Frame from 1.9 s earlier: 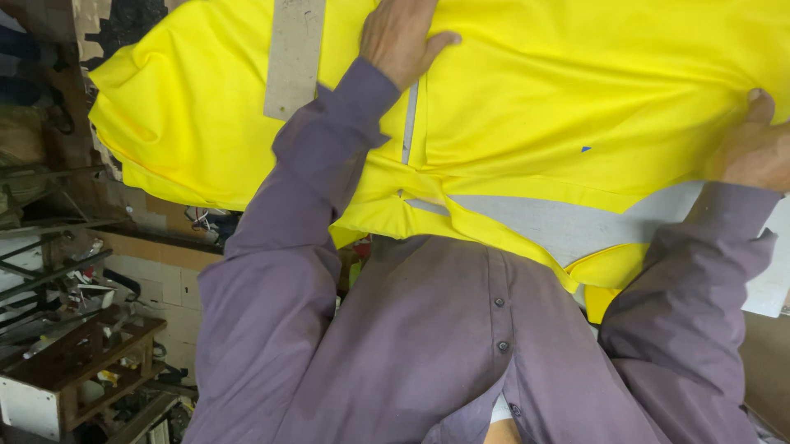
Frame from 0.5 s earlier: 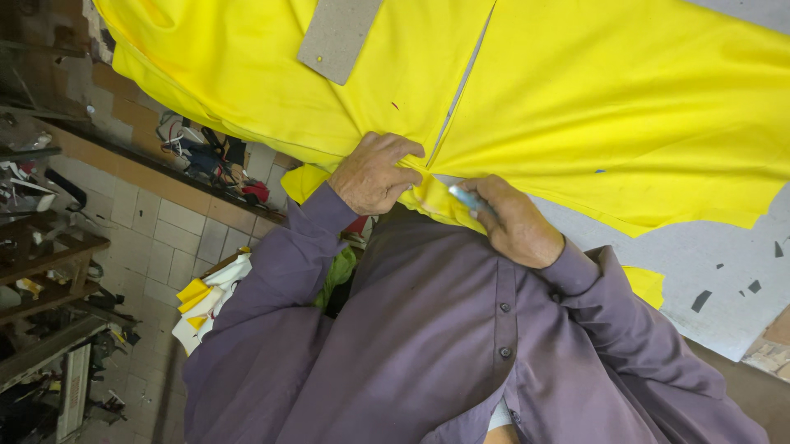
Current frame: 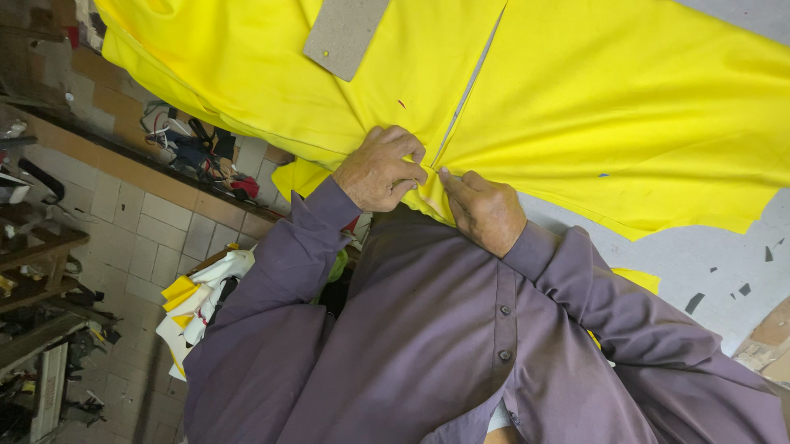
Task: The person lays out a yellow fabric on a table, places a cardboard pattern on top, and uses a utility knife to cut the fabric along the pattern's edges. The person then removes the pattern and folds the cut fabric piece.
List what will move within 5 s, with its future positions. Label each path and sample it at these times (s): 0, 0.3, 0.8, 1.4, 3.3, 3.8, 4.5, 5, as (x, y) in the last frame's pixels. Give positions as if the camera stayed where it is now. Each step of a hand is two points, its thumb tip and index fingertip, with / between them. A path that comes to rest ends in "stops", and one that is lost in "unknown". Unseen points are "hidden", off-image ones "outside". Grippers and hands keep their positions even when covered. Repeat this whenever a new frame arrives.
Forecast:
large yellow fabric: (278, 80) (277, 82) (273, 27) (262, 9) (262, 9) (262, 9) (262, 9) (329, 52)
small yellow fabric panel: (623, 111) (623, 111) (623, 111) (608, 115) (728, 43) outside hidden hidden
teal utility knife: (447, 180) (461, 186) (486, 196) outside outside outside (777, 153) (777, 153)
long cardboard strip: (347, 31) (347, 31) (347, 31) (347, 31) (347, 31) (347, 31) outside outside
left hand: (410, 188)/(418, 185) (411, 190)/(418, 186) (417, 173)/(427, 125) (506, 15)/outside outside outside (330, 43)/outside outside
right hand: (451, 196)/(439, 172) (446, 199)/(437, 172) (503, 199)/(485, 176) (732, 152)/(780, 149) (774, 134)/(773, 140) (779, 146)/(781, 151) (639, 181)/(673, 152) (532, 246)/(539, 233)

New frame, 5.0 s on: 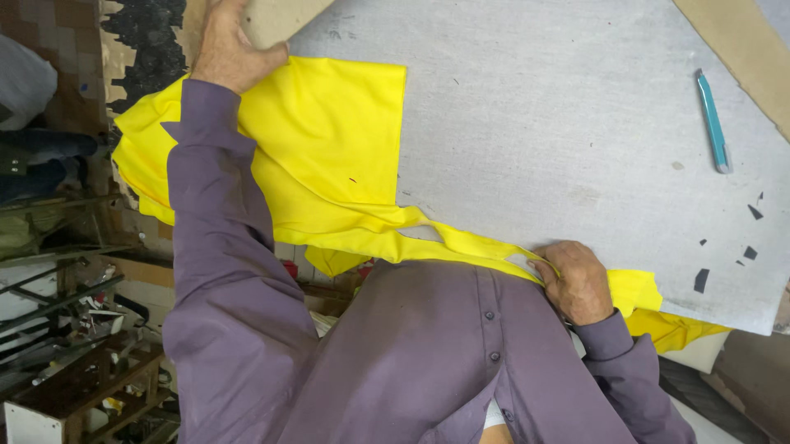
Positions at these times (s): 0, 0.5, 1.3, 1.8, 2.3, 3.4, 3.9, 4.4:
large yellow fabric: (296, 160) (298, 170) (371, 154) (414, 170) (400, 166) (441, 166) (345, 270) (405, 127)
long cardboard strip: (286, 17) outside outside stops
left hand: (287, 57)/outside (342, 98)/(331, 55) (412, 9)/(411, 3) (454, 79)/(452, 30) (314, 220)/(322, 201) (307, 222)/(294, 195) (86, 257)/(72, 253) (146, 42)/(121, 18)
right hand: (534, 263)/(537, 248) (551, 293)/(559, 273) (697, 312)/(711, 307) (621, 248)/(628, 221) (526, 241)/(508, 227) (641, 23)/(645, 30) unknown

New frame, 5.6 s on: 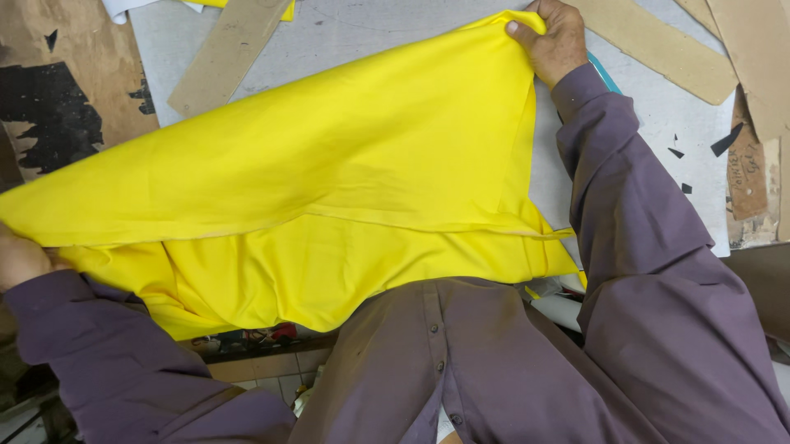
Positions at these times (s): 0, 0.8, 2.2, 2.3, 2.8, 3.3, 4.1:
left hand: (38, 200)/(29, 211) (270, 220)/(281, 206) (133, 112)/(140, 111) (126, 105)/(131, 101) (262, 132)/(249, 112) (231, 102)/(231, 93) (268, 127)/(267, 120)
right hand: (510, 26)/(515, 28) (523, 214)/(508, 203) (531, 50)/(537, 26) (530, 44)/(535, 28) (523, 33)/(524, 25) (527, 29)/(525, 25) (451, 259)/(432, 238)

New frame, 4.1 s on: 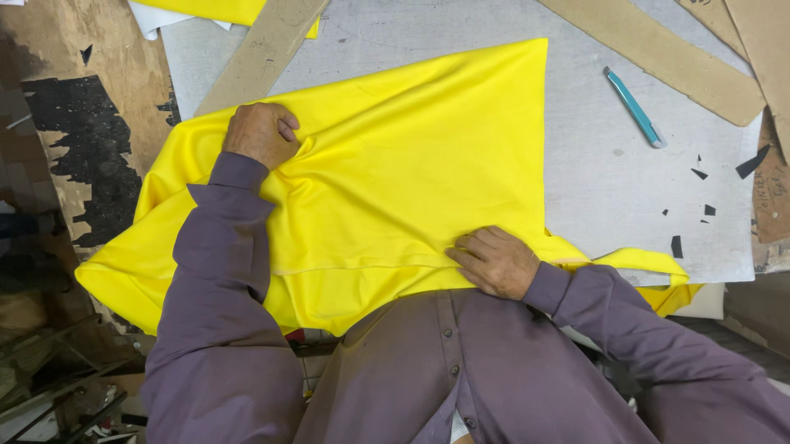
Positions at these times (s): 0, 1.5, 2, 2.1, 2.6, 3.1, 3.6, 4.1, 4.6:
large yellow fabric: (346, 197) (342, 195) (348, 191) (346, 176) (341, 187) (337, 186) (338, 206) (338, 202) (335, 193)
left hand: (290, 137)/(290, 130) (249, 94)/(245, 86) (314, 140)/(312, 123) (364, 234)/(367, 203) (305, 256)/(315, 243) (253, 239)/(245, 230) (352, 311)/(349, 304) (334, 328)/(343, 315) (445, 271)/(444, 240)
right hand: (467, 272)/(449, 250) (472, 261)/(458, 252) (475, 273)/(475, 256) (507, 265)/(519, 247) (553, 248)/(553, 239) (553, 243)/(552, 233) (532, 279)/(544, 263) (558, 269)/(556, 263) outside

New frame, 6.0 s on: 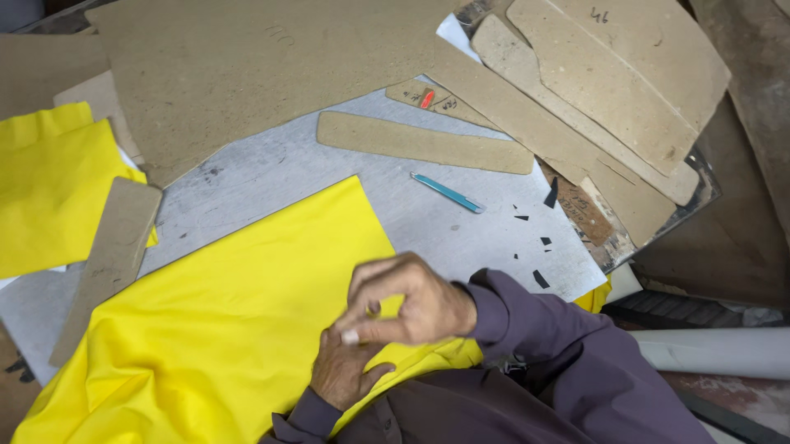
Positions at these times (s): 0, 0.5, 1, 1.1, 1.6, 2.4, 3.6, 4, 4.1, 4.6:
large yellow fabric: (235, 333) (235, 333) (235, 333) (235, 333) (235, 333) (235, 333) (237, 360) (240, 355) (236, 355) (246, 335)
large cardboard pattern sheet: (272, 62) (271, 54) outside outside (288, 63) (313, 71) (539, 140) stops
pale cardboard sleeve pattern: (93, 101) (93, 101) (93, 101) (93, 101) (128, 162) (153, 156) (452, 180) stops
left hand: (391, 361)/(389, 330) (389, 379)/(388, 352) (387, 378)/(385, 352) (386, 378)/(385, 353) (385, 381)/(385, 353) (386, 381)/(383, 351) (126, 339)/(90, 334) (92, 335)/(83, 337) (80, 338)/(77, 339) (63, 316)/(58, 314)
right hand: (358, 336)/(350, 318) (339, 113)/(327, 60) unknown

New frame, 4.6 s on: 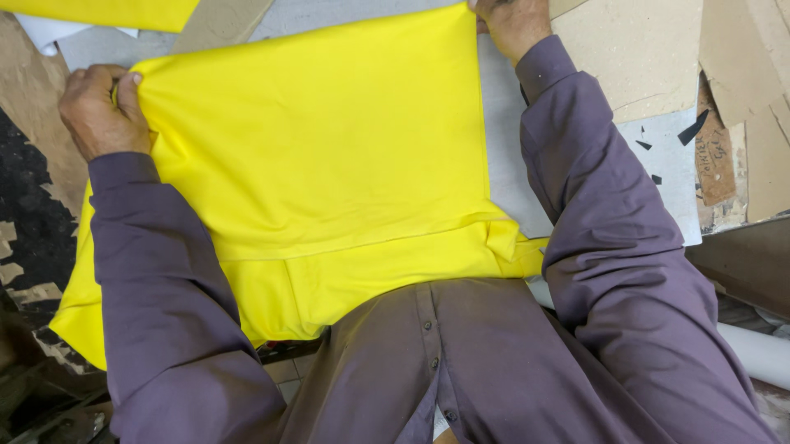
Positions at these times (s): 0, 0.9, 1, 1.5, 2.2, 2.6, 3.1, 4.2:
large yellow fabric: (302, 179) (303, 178) (299, 175) (295, 189) (277, 195) stops
pale cardboard sleeve pattern: (632, 55) (632, 55) (632, 55) (632, 55) (606, 56) (615, 53) (547, 182) (471, 69)
left hand: (129, 88)/(124, 84) (156, 80)/(121, 59) (221, 106)/(180, 70) (466, 193)/(464, 139) (472, 250)/(486, 209) (463, 245)/(477, 222) (434, 200)/(448, 158) (410, 158)/(386, 123)

